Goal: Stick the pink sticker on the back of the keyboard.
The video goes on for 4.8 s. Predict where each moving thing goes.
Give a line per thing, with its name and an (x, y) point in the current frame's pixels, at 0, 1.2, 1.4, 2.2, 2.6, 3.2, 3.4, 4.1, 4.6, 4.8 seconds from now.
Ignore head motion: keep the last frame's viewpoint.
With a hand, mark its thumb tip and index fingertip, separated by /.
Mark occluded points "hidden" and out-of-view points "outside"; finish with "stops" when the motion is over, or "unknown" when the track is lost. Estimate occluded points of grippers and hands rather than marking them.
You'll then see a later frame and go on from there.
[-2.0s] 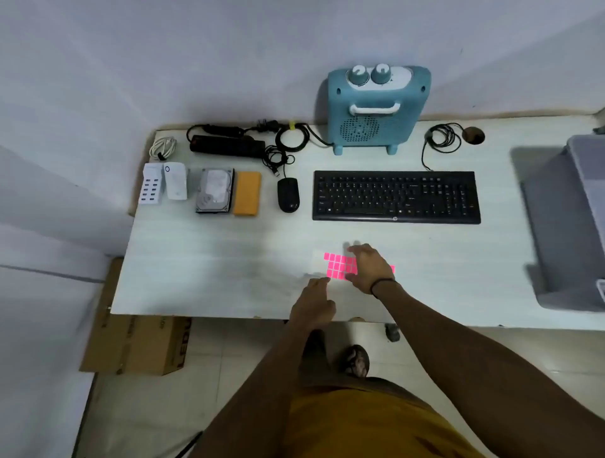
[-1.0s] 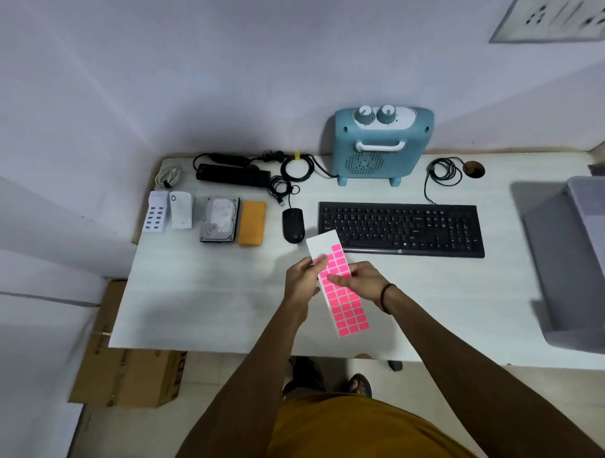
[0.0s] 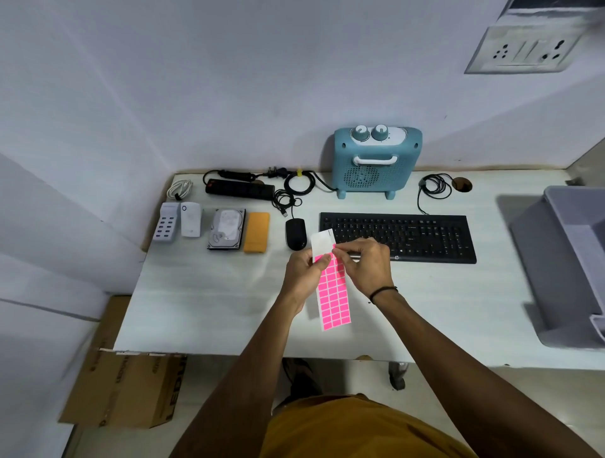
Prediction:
sheet of pink stickers: (331, 281) (313, 309) (320, 306) stops
black keyboard: (397, 237) (397, 237) (397, 237) (397, 237) (394, 236) (400, 241) (410, 221) (400, 262) (400, 256) (400, 256)
small pink sticker: (335, 247) (333, 278) (325, 270) (337, 247) (335, 228) (351, 216) (357, 201) (363, 254) (369, 261) (370, 264)
left hand: (328, 255)/(331, 253) (293, 299)/(294, 305) (288, 285)/(278, 289) (334, 252)/(336, 251) (335, 231)/(335, 231) (351, 219)/(352, 218) (356, 206)/(357, 203) (363, 255)/(356, 252) (368, 263)/(365, 262) (369, 265)/(365, 264)
right hand: (338, 251)/(337, 246) (339, 280)/(335, 281) (330, 272)/(327, 273) (343, 243)/(338, 250) (382, 250)/(389, 214) (398, 247)/(396, 218) (402, 223)/(403, 202) (421, 279)/(399, 267) (379, 270)/(380, 267) (379, 266)/(378, 266)

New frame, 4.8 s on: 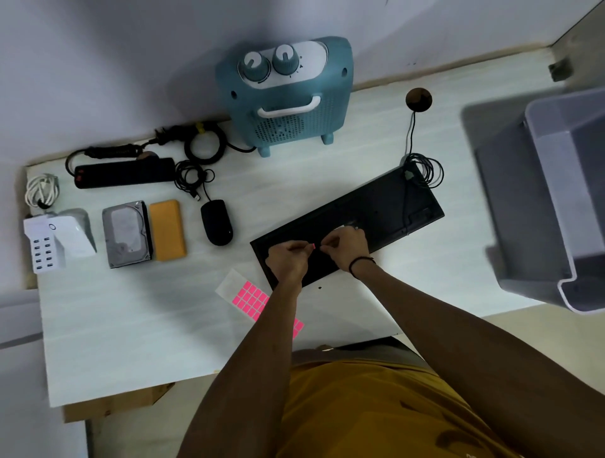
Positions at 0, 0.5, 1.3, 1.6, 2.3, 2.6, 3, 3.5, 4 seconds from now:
black keyboard: (347, 229) (347, 229) (343, 232) (343, 231) (331, 194) (340, 207) (336, 197) stops
left hand: (313, 248)/(307, 246) (310, 246)/(298, 252) (283, 260)/(261, 263) (274, 268)/(258, 262) (243, 194)/(242, 202) (248, 189)/(253, 200) (253, 193)/(249, 210) (272, 205)/(251, 202) (251, 275)/(251, 272)
right hand: (323, 247)/(324, 246) (313, 244)/(324, 244) (401, 206)/(429, 198) (406, 202)/(432, 196) (426, 157)/(430, 168) (414, 161)/(413, 184) (413, 159)/(421, 165) (389, 177)/(411, 157) (270, 281)/(270, 272)

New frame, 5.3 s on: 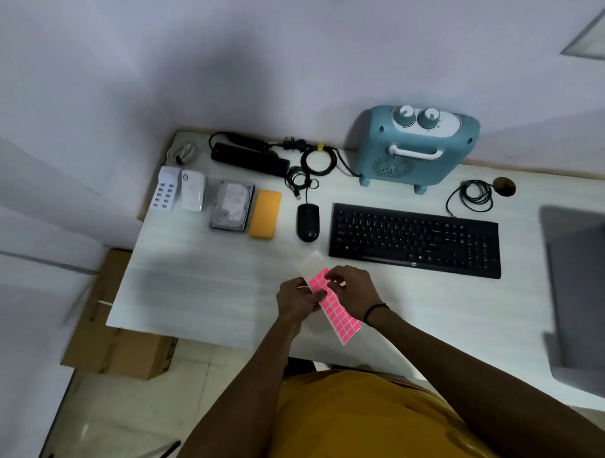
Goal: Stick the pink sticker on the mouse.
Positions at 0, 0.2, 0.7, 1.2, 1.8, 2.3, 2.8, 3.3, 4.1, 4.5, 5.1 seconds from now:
sheet of pink stickers: (329, 297) (342, 287) (347, 272) (337, 275) (337, 303) stops
black wired mouse: (308, 222) (308, 222) (308, 222) (308, 222) (308, 222) (308, 222) (308, 222) (305, 216) (304, 228) (308, 234) (305, 237)
small pink sticker: hidden hidden (342, 243) (342, 244) (369, 271) (335, 256) (277, 242) (230, 214) (290, 209) (301, 214) (305, 220)
left hand: (327, 293)/(320, 286) (335, 275)/(336, 270) (339, 254)/(339, 246) (336, 251)/(337, 244) (325, 297)/(324, 300) (334, 263)/(337, 262) (271, 246)/(272, 245) (228, 217)/(232, 220) (287, 214)/(286, 205) (297, 218)/(295, 211) (300, 218)/(284, 215)
right hand: (329, 280)/(327, 276) (334, 263)/(331, 259) (345, 248)/(345, 239) (349, 245)/(344, 245) (371, 274)/(369, 276) (337, 259)/(334, 259) (287, 227)/(287, 238) (290, 226)/(314, 212) (308, 226)/(295, 209) (309, 233)/(297, 210) (297, 224)/(292, 211)

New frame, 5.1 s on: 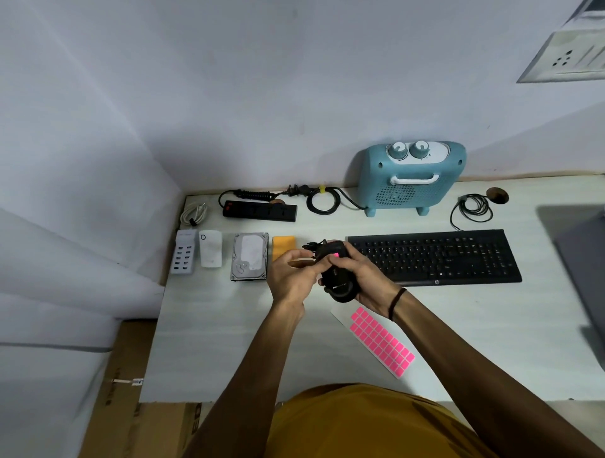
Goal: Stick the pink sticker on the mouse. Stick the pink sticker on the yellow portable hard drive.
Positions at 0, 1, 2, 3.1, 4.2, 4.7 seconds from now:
sheet of pink stickers: (374, 336) (374, 336) (374, 336) (374, 336) (369, 308) (376, 287)
black wired mouse: (337, 272) (334, 270) (312, 264) stops
small pink sticker: hidden hidden hidden hidden (375, 281) (375, 256)
left hand: (331, 255)/(314, 255) (338, 251)/(325, 246) (309, 258)/(314, 264) (323, 275)/(318, 285) (369, 285)/(369, 287) (370, 271)/(372, 266)
right hand: (329, 261)/(321, 250) (336, 237)/(322, 259) (325, 233)/(326, 225) (363, 304)/(369, 298) (373, 296)/(370, 296) (375, 264)/(376, 258)

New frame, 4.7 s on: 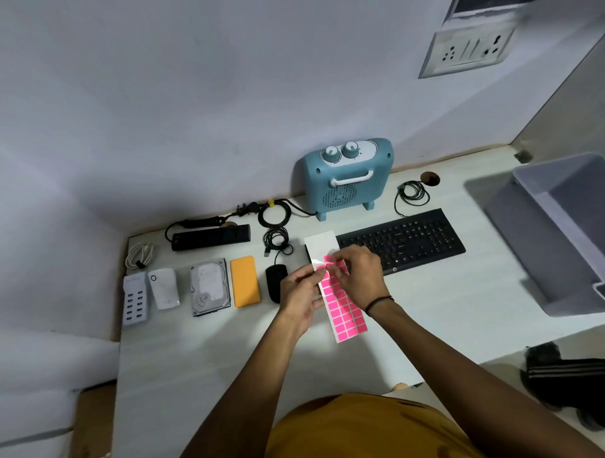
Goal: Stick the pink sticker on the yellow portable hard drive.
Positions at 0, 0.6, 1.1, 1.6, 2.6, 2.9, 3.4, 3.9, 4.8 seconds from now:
sheet of pink stickers: (337, 288) (326, 290) (324, 290) (329, 304) (329, 347) stops
small pink sticker: (329, 259) (320, 262) (323, 261) (340, 262) (284, 293) (243, 298) (200, 296) (190, 290) (240, 265)
small pink sticker: hidden hidden hidden (328, 275) hidden hidden hidden hidden (325, 319)
left hand: (327, 274)/(328, 268) (318, 279)/(323, 269) (319, 277)/(325, 267) (318, 298)/(319, 293) (281, 296)/(283, 293) (242, 302)/(244, 299) (201, 298)/(201, 299) (190, 292)/(193, 292) (237, 266)/(232, 264)
right hand: (330, 266)/(330, 260) (319, 271)/(322, 258) (322, 268)/(325, 261) (341, 270)/(339, 267) (283, 293)/(280, 294) (244, 298)/(242, 301) (228, 291)/(245, 261) (216, 270)/(236, 268) (247, 269)/(235, 264)

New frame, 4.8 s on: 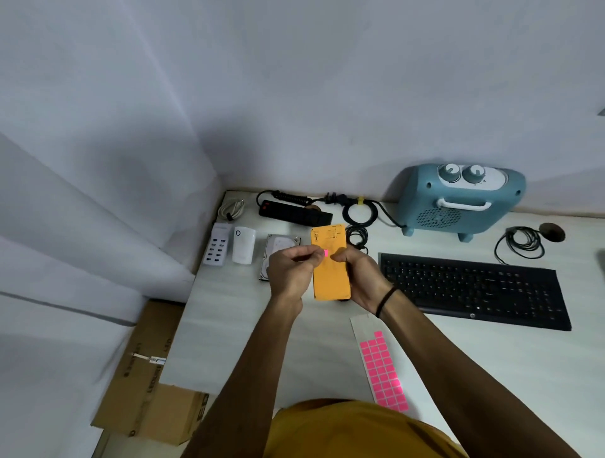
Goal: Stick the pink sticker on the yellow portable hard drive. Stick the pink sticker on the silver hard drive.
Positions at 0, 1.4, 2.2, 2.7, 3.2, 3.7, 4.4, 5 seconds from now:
sheet of pink stickers: (380, 364) (380, 364) (380, 364) (380, 364) (380, 364) (375, 342) (373, 332) (366, 332)
yellow portable hard drive: (330, 263) (316, 277) (315, 258) stops
small pink sticker: (378, 334) (378, 334) (378, 334) (378, 334) (378, 335) (376, 321) (377, 301) (380, 305)
left hand: (323, 253)/(319, 250) (306, 272)/(305, 265) (316, 261)/(307, 258) (356, 302)/(353, 299) (368, 345)/(356, 343) (376, 328)/(368, 328) (368, 309)/(372, 309) (366, 313)/(366, 308)
right hand: (332, 260)/(321, 250) (319, 279)/(327, 271) (323, 256)/(322, 259) (367, 298)/(362, 301) (382, 346)/(397, 344) (379, 330)/(377, 337) (375, 312)/(379, 299) (387, 306)/(386, 305)

